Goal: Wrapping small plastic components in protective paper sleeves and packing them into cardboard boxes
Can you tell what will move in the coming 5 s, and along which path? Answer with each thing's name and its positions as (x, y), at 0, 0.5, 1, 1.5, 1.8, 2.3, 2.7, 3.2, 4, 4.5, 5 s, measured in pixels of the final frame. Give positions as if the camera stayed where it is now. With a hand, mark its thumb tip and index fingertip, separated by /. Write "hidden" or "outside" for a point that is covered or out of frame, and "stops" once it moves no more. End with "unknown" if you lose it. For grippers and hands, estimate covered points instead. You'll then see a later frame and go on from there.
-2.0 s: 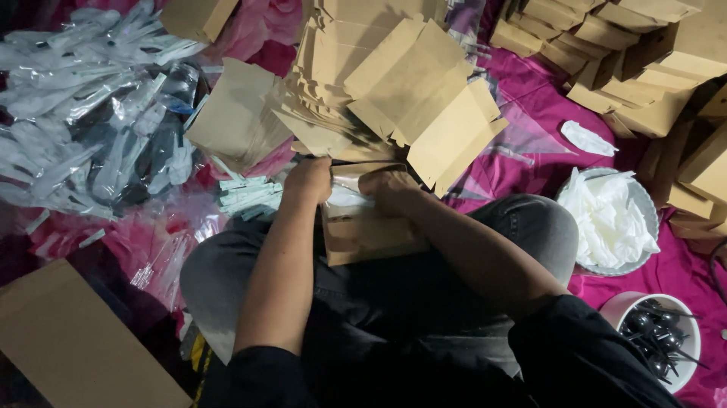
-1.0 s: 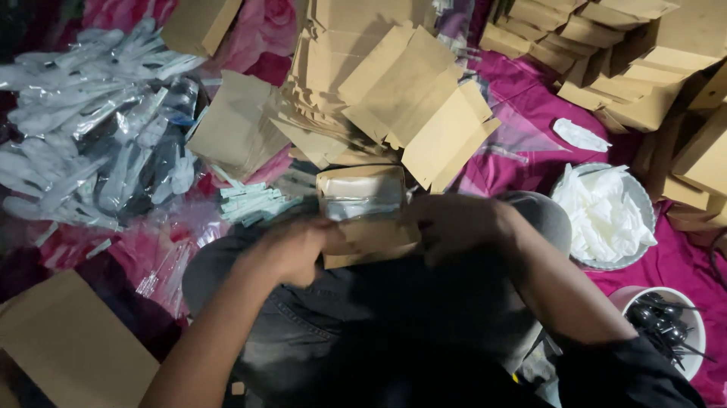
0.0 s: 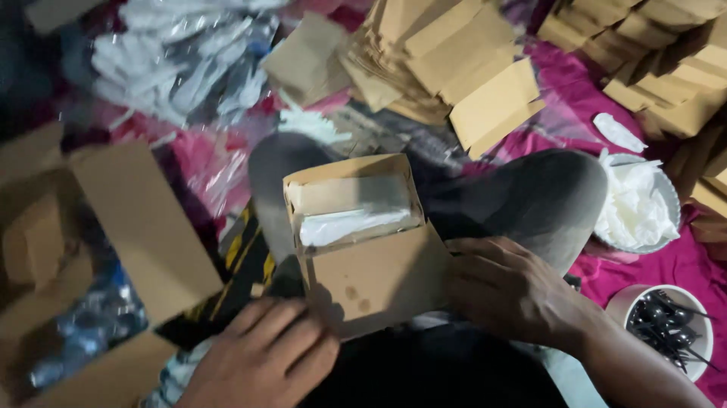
brown cardboard food box: (366, 244) (357, 326) (359, 301) (355, 285) (356, 289) (361, 295) (360, 300) (365, 307) (365, 337) stops
plastic-wrapped white cutlery packet: (354, 224) (343, 315) (349, 302) hidden hidden hidden hidden hidden hidden hidden hidden
left hand: (338, 356)/(338, 341) (316, 395)/(314, 360) (302, 355)/(298, 331) (306, 320)/(279, 275) (306, 298)/(293, 255) (311, 306)/(306, 273) (311, 310)/(306, 277) (319, 325)/(320, 284) (393, 293)/(403, 261) (395, 305)/(408, 284) (395, 295)/(401, 262)
right hand: (461, 304)/(450, 289) (439, 364)/(421, 342) (437, 308)/(424, 286) (396, 276)/(395, 231) (405, 286)/(397, 240) (411, 301)/(404, 261) (417, 311)/(409, 272) (419, 318)/(408, 272) (426, 340)/(411, 307) (428, 342)/(419, 308) (424, 335)/(408, 303)

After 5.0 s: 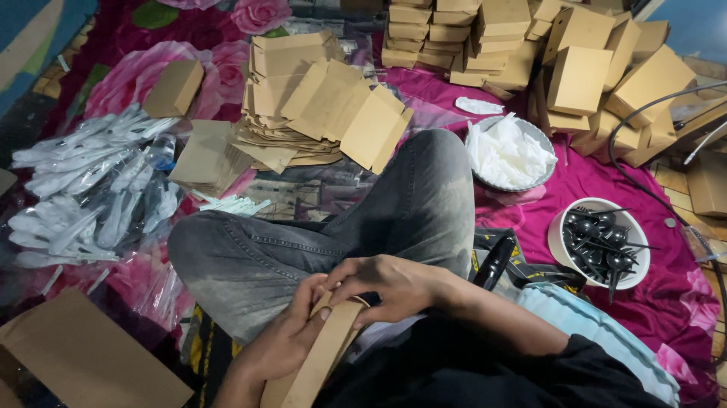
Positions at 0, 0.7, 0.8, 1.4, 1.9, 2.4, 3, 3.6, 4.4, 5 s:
brown cardboard food box: (315, 354) (315, 311) (316, 308) (319, 302) (321, 304) (321, 307) (321, 305) (320, 307) stops
left hand: (327, 308)/(329, 280) (276, 348)/(259, 321) (279, 347)/(262, 319) (280, 343)/(261, 306) (287, 344)/(272, 315) (288, 349)/(273, 319) (285, 350)/(267, 313) (288, 353)/(271, 321) (290, 359)/(285, 328) (289, 357)/(278, 324)
right hand: (353, 327)/(330, 306) (356, 296)/(348, 273) (357, 295)/(351, 271) (360, 294)/(358, 274) (360, 294)/(353, 271) (361, 295)/(351, 271) (362, 294)/(353, 270) (360, 295)/(352, 268) (361, 299)/(351, 274) (361, 302)/(350, 274)

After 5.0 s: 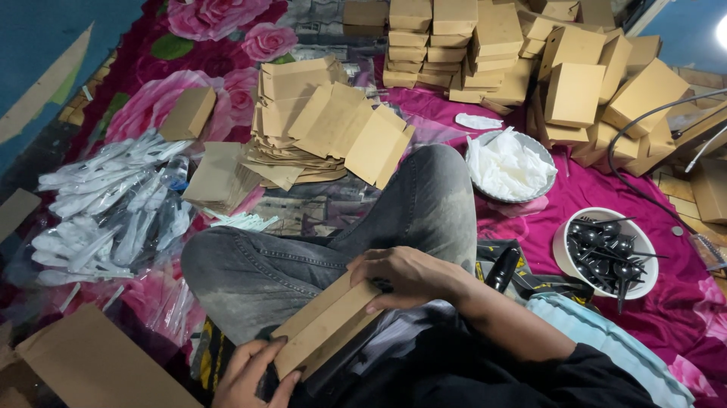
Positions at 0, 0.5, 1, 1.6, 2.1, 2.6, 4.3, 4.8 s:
brown cardboard food box: (327, 324) (327, 325) (327, 323) (321, 323) (322, 328) (350, 307) (526, 12) (497, 25)
left hand: (295, 370)/(284, 337) (293, 364)/(281, 341) (289, 361)/(275, 338) (270, 345)/(260, 329) (259, 349)/(264, 336) (288, 313)/(295, 299) unknown
right hand: (365, 313)/(353, 286) (366, 305)/(351, 282) (367, 298)/(351, 276) (359, 279)/(350, 268) (362, 279)/(350, 270) (395, 240)/(368, 245) (540, 21)/(542, 29) (534, 22)/(524, 35)

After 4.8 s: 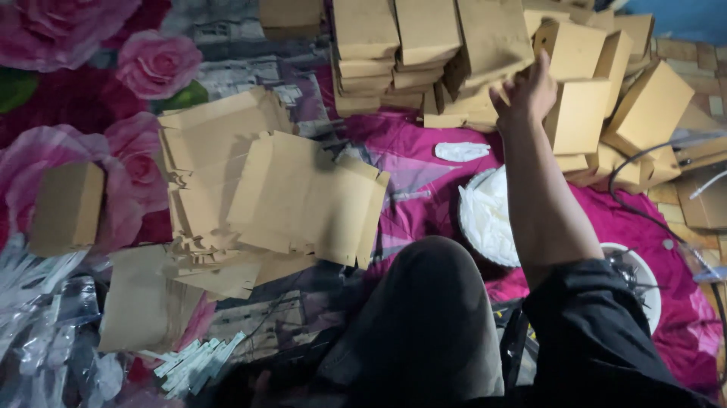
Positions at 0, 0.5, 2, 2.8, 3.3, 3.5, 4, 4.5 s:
flat unfolded cardboard box blank: (307, 198) (307, 198) (227, 230) (224, 304) stops
right hand: (541, 55)/(525, 68) (453, 263)/(430, 248) (478, 382)/(459, 382) outside/(462, 399) (542, 273)/(537, 262) (590, 251)/(588, 247) (545, 227)/(548, 216) (549, 234)/(539, 229)

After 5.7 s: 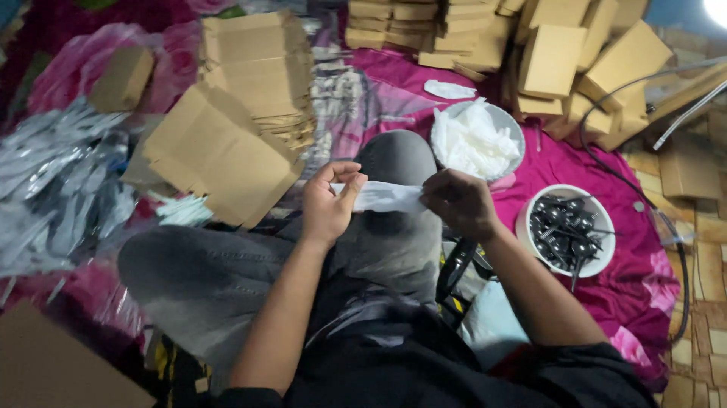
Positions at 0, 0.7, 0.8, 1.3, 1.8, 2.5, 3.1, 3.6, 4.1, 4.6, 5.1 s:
white paper napkin: (384, 197) (423, 212) (422, 213) (417, 217) (414, 221) (419, 215) (415, 215) (413, 202) (423, 201) (416, 209) (411, 205)
left hand: (364, 176)/(358, 167) (408, 201)/(411, 191) (409, 200)/(412, 192) (396, 205)/(404, 200) (401, 218)/(405, 216) (384, 222)/(398, 211) (389, 234)/(398, 215) (378, 204)/(386, 198) (387, 219)/(394, 203) (382, 237)/(384, 206) (379, 225)/(380, 207)
right hand: (425, 199)/(425, 192) (435, 225)/(441, 201) (420, 224)/(427, 197) (446, 216)/(448, 207) (426, 219)/(428, 210) (460, 193)/(465, 186) (441, 198)/(449, 175) (451, 188)/(457, 179) (476, 192)/(485, 187) (457, 204)/(450, 190) (448, 203)/(448, 183)

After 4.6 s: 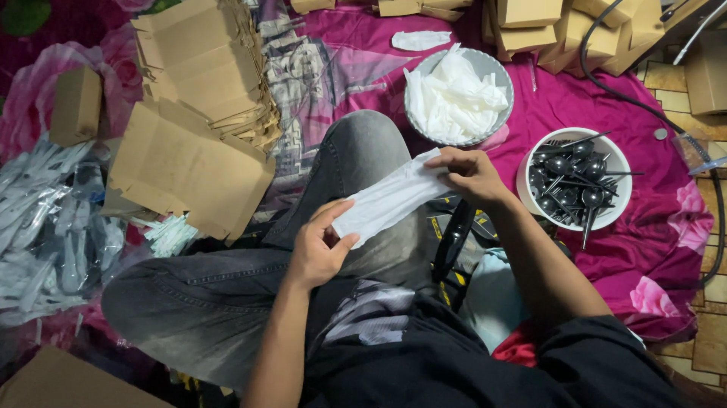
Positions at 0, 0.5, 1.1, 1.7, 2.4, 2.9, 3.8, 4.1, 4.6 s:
left hand: (356, 237)/(352, 204) (353, 223)/(349, 204) (359, 232)/(342, 198) (358, 235)/(342, 198) (388, 230)/(404, 207) (394, 234)/(409, 215) (381, 237)/(411, 220) (385, 242)/(416, 226) (386, 240)/(415, 223)
right hand: (439, 180)/(428, 166) (427, 183)/(423, 160) (420, 184)/(413, 151) (423, 177)/(409, 154) (432, 183)/(425, 135) (395, 212)/(379, 178) (586, 166)/(586, 156) (556, 174)/(562, 155) (569, 185)/(566, 162)

